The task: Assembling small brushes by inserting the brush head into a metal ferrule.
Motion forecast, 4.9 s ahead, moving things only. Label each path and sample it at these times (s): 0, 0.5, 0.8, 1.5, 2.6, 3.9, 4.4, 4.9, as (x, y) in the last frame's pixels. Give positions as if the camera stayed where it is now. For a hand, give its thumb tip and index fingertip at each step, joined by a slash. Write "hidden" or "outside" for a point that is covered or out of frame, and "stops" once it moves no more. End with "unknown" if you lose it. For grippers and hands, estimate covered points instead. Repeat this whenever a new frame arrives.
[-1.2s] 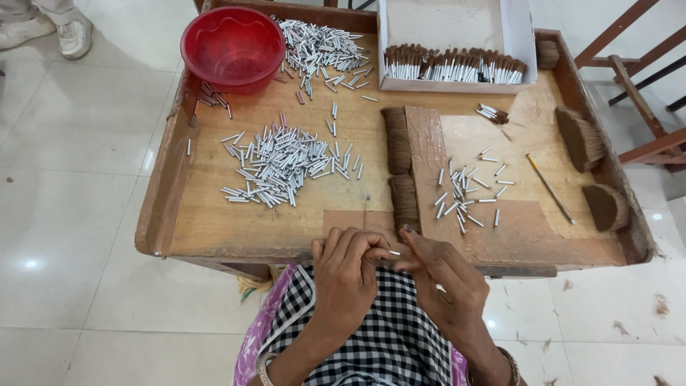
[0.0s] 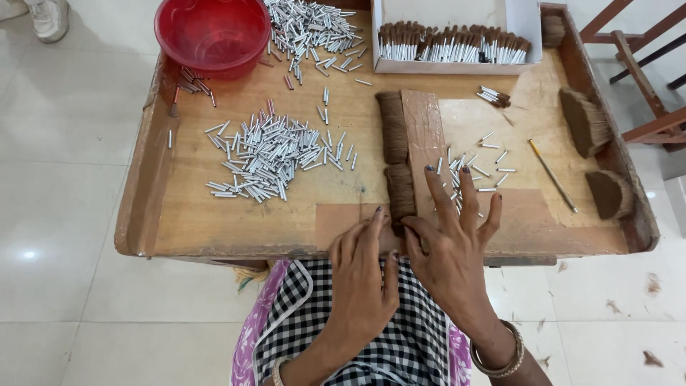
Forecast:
small silver metal ferrule: hidden hidden hidden hidden (404, 258) (391, 265) (414, 257) hidden
tuft of brown bristles: hidden (404, 230) (415, 242) (400, 249) (412, 257) (399, 264) (421, 258) hidden
left hand: (391, 255)/(380, 214) (397, 234)/(395, 223) (410, 239)/(403, 235) (397, 250)/(395, 249) (397, 252)/(393, 253) (381, 254)/(382, 257) (396, 260)/(393, 251) (388, 241)/(383, 206)
right hand: (407, 233)/(408, 223) (412, 235)/(413, 228) (422, 242)/(426, 237) (423, 249)/(412, 242) (422, 254)/(422, 250) (416, 259)/(409, 255) (441, 255)/(434, 251) (402, 223)/(405, 216)

